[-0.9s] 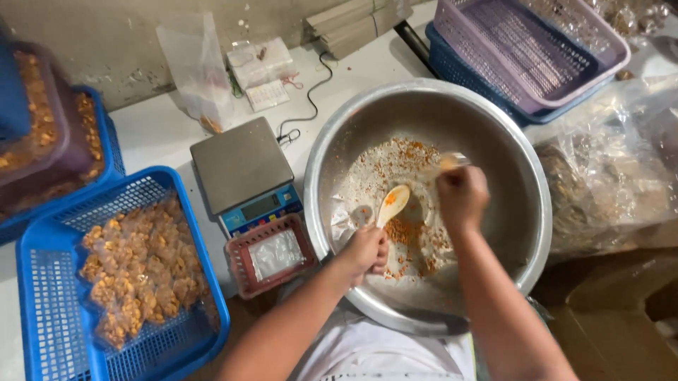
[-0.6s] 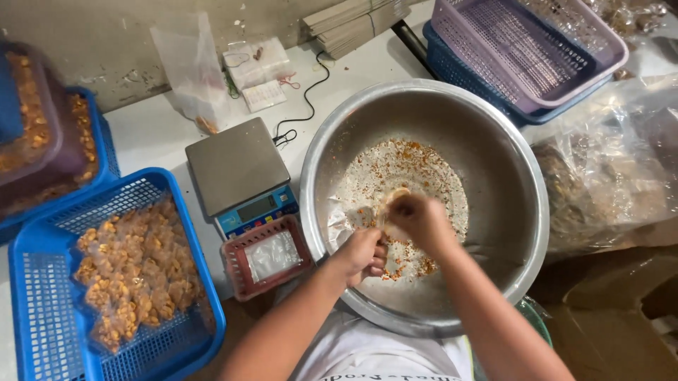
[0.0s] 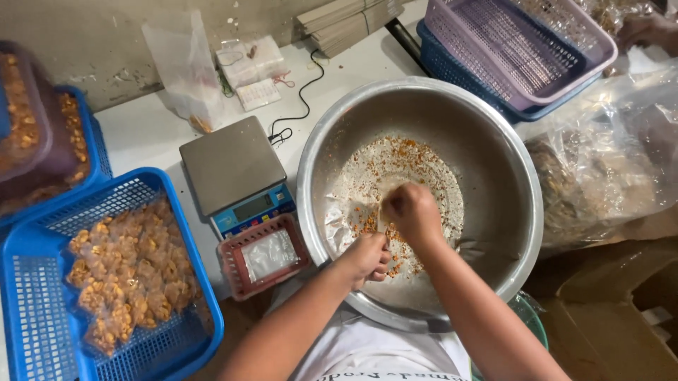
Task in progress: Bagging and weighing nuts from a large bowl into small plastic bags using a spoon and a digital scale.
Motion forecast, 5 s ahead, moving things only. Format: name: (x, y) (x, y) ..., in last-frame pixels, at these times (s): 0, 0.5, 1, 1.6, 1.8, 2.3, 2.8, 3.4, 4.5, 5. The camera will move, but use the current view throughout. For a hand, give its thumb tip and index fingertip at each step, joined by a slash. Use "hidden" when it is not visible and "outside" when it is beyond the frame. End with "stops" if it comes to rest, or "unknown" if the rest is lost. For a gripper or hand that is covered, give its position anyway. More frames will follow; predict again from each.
cream plastic spoon: (382, 215) (383, 206) (391, 216) (393, 208) (392, 214) (393, 224) (396, 214) (393, 218) (386, 211) (396, 225)
small clear plastic bag: (391, 193) (415, 180) (438, 181) (402, 201) (398, 198) (403, 208) (428, 210) (402, 204) (421, 178) (422, 203)
left hand: (385, 244)/(383, 244) (377, 242)/(374, 241) (381, 247)/(383, 250) (382, 226)/(380, 221) (381, 228)/(375, 227) (379, 232)/(370, 232) (376, 229)/(369, 227) (377, 230)/(369, 223) (368, 227)/(359, 221) (379, 233)/(370, 228)
right hand: (385, 207)/(393, 204) (416, 191)/(423, 185) (439, 183)/(443, 177) (405, 207)/(405, 200) (408, 201)/(407, 194) (412, 210)/(407, 204) (434, 206)/(432, 200) (417, 205)/(409, 197) (434, 179)/(431, 178) (418, 211)/(414, 203)

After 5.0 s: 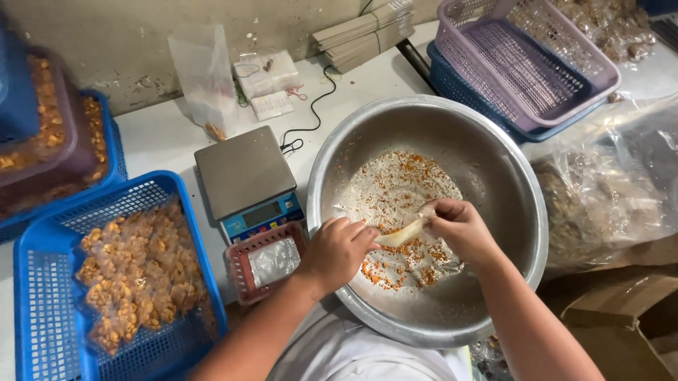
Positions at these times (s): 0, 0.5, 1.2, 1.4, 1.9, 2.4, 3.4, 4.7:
cream plastic spoon: (400, 235) (395, 237) (389, 233) (393, 239) (397, 242) (391, 222) (384, 219) (288, 237)
small clear plastic bag: (426, 215) (418, 219) (415, 220) (417, 227) (418, 227) (427, 203) (394, 208) (457, 176)
left hand: (384, 243)/(374, 237) (381, 244)/(369, 238) (375, 242)/(366, 236) (378, 245)/(365, 239) (378, 252)/(373, 244) (372, 243)/(369, 251) (379, 238)/(379, 253) (275, 263)/(277, 249)
right hand: (422, 223)/(418, 215) (416, 226)/(411, 222) (417, 221)/(410, 217) (415, 225)/(410, 232) (418, 226)/(419, 227) (434, 211)/(435, 203) (403, 211)/(405, 211) (466, 177)/(465, 175)

